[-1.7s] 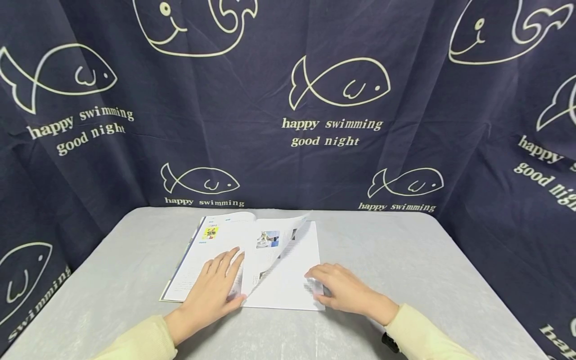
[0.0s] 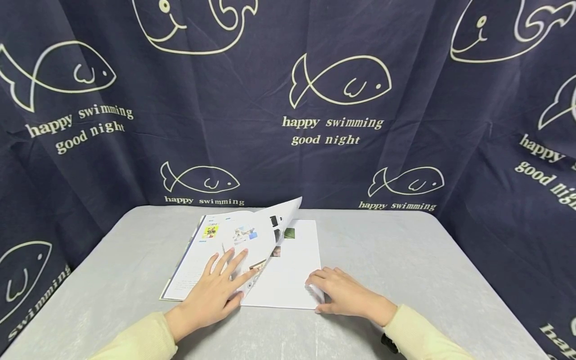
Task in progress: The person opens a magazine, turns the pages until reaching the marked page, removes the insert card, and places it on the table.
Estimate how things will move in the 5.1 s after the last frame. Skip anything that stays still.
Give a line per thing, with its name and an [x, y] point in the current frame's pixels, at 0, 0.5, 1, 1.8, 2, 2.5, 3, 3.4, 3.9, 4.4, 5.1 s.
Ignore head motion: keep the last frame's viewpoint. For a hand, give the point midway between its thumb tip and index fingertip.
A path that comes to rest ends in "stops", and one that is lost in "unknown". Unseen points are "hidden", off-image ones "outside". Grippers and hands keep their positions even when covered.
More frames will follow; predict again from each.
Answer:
right hand: [317, 300] [317, 300] [318, 300] [320, 302] [322, 301] [323, 296] [320, 291] [317, 283] [315, 278] [315, 275] [315, 268]

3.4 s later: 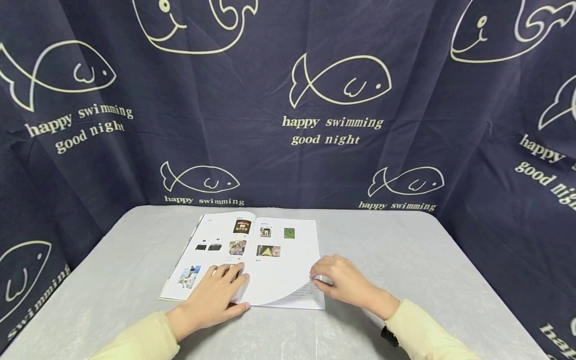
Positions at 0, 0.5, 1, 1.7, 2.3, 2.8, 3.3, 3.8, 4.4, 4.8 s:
left hand: [254, 291] [256, 291] [256, 292] [255, 289] [254, 284] [252, 280] [247, 273] [245, 272] [251, 277] [253, 280]
right hand: [317, 283] [314, 278] [314, 275] [314, 268] [316, 264] [315, 280] [316, 289] [315, 293] [315, 297] [315, 298]

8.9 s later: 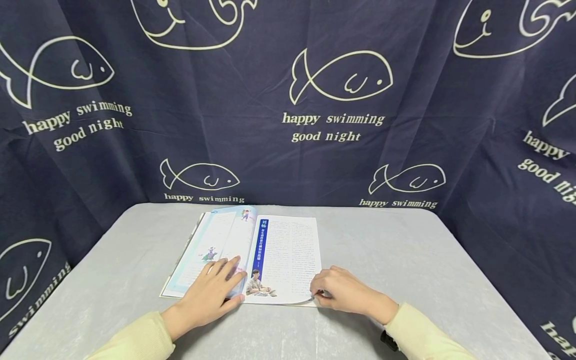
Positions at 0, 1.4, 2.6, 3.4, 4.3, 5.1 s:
left hand: [250, 286] [251, 288] [252, 289] [252, 286] [252, 282] [250, 273]
right hand: [322, 301] [319, 291] [313, 275] [314, 270] [315, 265] [316, 284]

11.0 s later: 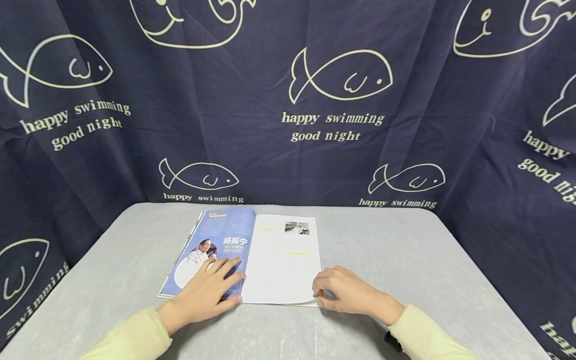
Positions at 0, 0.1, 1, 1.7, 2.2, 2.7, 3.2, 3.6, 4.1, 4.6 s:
right hand: [324, 300] [324, 300] [321, 298] [319, 290] [315, 278] [313, 274] [312, 273] [313, 261] [315, 260] [313, 265]

